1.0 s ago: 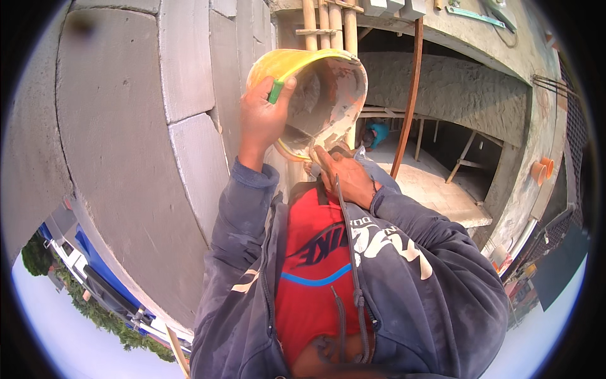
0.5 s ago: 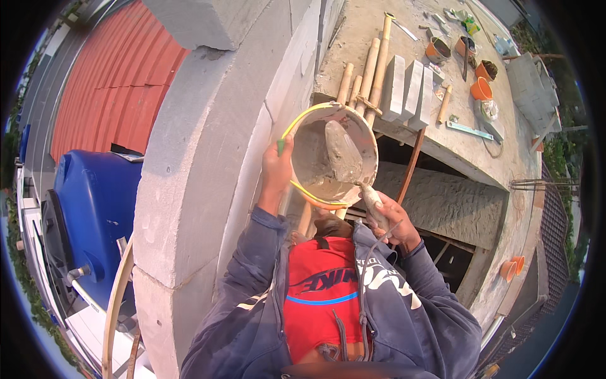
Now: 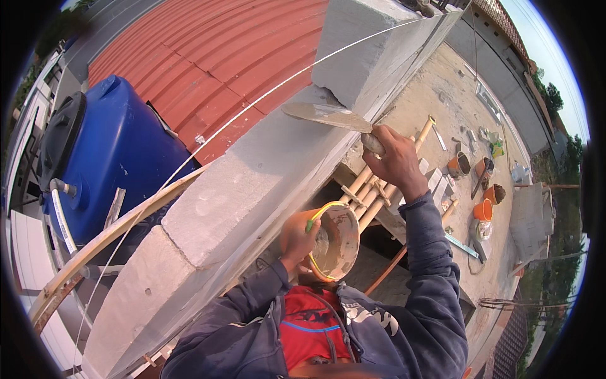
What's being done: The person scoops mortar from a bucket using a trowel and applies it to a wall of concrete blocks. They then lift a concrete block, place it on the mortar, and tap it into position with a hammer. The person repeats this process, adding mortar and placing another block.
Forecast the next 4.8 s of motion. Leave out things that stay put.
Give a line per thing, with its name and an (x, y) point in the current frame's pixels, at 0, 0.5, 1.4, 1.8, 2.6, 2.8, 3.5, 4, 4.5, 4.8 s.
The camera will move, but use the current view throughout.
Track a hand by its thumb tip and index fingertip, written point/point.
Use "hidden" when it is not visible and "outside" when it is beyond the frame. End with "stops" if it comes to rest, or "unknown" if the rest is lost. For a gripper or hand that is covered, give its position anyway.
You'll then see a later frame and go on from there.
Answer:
orange mortar bucket with yellow handle: (324, 242) (323, 237) (350, 232) (351, 230) (331, 242) (321, 245) (316, 260) (331, 240) (352, 224) (342, 228)
steel masonry trowel: (339, 120) (318, 137) (328, 245) (317, 256) (356, 194) (295, 162) (284, 237) (342, 254) (321, 251) (326, 252)
left hand: (319, 219)/(317, 219) (318, 219)/(316, 228) (345, 214)/(329, 221) (353, 221)/(336, 223) (324, 215)/(326, 215) (318, 224)/(319, 226) (302, 237)/(300, 230) (323, 221)/(318, 229) (352, 219)/(335, 223) (332, 213)/(323, 222)
right hand: (367, 153)/(370, 137) (360, 158)/(359, 140) (337, 271)/(340, 266) (315, 269)/(317, 268) (368, 260)/(359, 243) (337, 201)/(335, 181) (324, 243)/(317, 231) (358, 280)/(361, 271) (324, 267)/(325, 263) (334, 274)/(328, 272)

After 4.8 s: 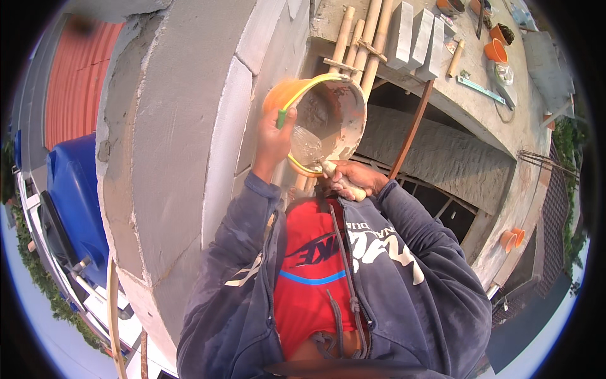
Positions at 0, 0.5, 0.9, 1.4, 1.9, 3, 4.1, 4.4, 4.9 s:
orange mortar bucket with yellow handle: (316, 121) (299, 162) (284, 187) (300, 206) (302, 171) (330, 93) (329, 110) (324, 111) (327, 100)
steel masonry trowel: (314, 154) (233, 164) (169, 226) (197, 273) (189, 281) (319, 127) (199, 8) outside outside
left hand: (293, 110)/(290, 124) (269, 152)/(277, 147) (262, 175)/(270, 173) (270, 182)/(269, 170) (281, 186)/(278, 174) (318, 87)/(305, 103) (293, 104)/(294, 96) (291, 106)/(293, 101) (292, 96)/(296, 93)
right hand: (334, 178)/(327, 177) (319, 257)/(297, 228) (215, 222)/(183, 225) (232, 257)/(207, 266) (235, 264)/(206, 268) (335, 148)/(337, 140) (293, 10)/(278, 17) outside outside

